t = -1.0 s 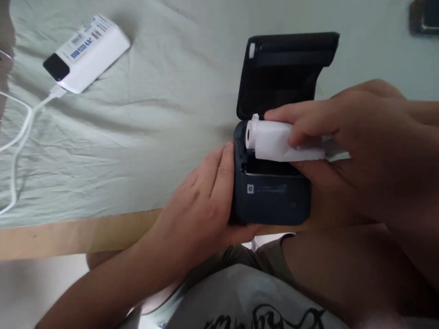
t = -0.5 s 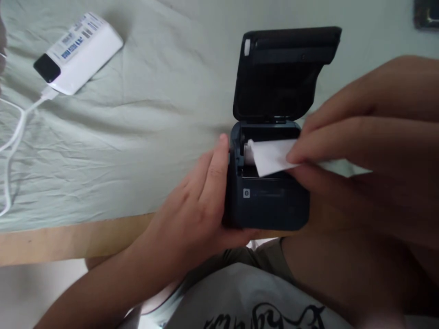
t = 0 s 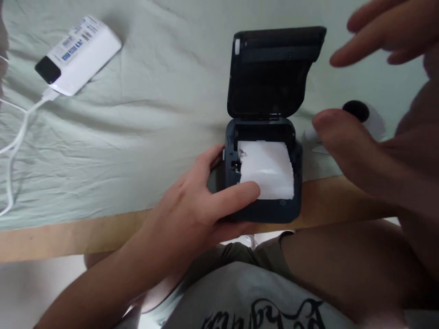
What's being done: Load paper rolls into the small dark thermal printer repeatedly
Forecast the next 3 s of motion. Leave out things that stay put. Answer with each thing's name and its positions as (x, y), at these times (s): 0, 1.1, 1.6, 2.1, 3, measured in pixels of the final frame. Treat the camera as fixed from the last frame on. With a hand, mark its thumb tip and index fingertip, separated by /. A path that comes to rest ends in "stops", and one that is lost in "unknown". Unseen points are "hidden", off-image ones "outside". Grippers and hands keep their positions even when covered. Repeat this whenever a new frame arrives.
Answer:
white paper roll with narrow core: (265, 163) (271, 187) stops
left hand: (247, 211)/(255, 189) (246, 206)/(254, 155) (253, 213)/(259, 151) (255, 215)/(243, 136) (245, 210)/(233, 147)
right hand: (343, 79)/(286, 88) (277, 150)/(268, 134) unknown

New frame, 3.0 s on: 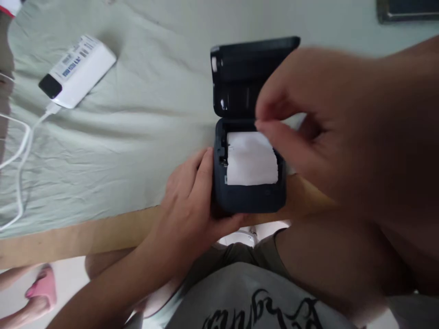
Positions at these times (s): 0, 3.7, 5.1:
white paper roll with wide black core: hidden (338, 103) (250, 127)
left hand: (238, 205)/(222, 146) (246, 205)/(223, 148) (248, 203)/(222, 148)
right hand: (268, 131)/(262, 110) (286, 148)/(311, 43) (246, 130)/(268, 137)

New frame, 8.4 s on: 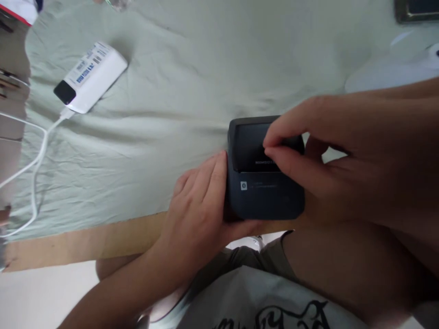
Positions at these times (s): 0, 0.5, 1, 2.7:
white paper roll with wide black core: hidden hidden (257, 136) (329, 120)

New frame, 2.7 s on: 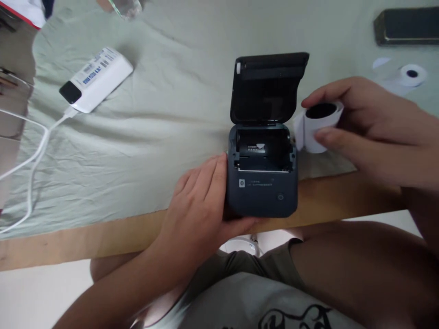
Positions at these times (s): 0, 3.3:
white paper roll with wide black core: (319, 127) (329, 125)

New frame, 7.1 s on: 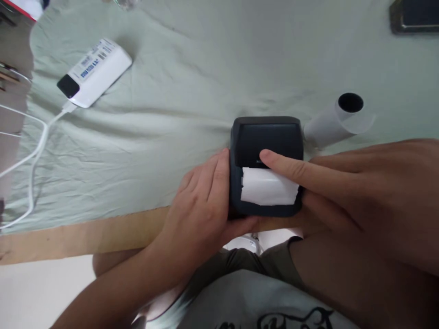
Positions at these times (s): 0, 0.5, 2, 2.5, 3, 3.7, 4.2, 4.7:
small dark thermal printer: (266, 167) (266, 165) (257, 160) (255, 159) (258, 164) stops
white paper roll with narrow core: (268, 186) (268, 186) (268, 186) (268, 186) (268, 186) (358, 123) (438, 66) (397, 94)
left hand: (260, 209)/(242, 146) (260, 211)/(239, 147) (249, 207)/(232, 150) (211, 193)/(180, 240) (226, 209)/(218, 247) (224, 229)/(215, 274) (230, 234)/(205, 297) (234, 220)/(213, 273)

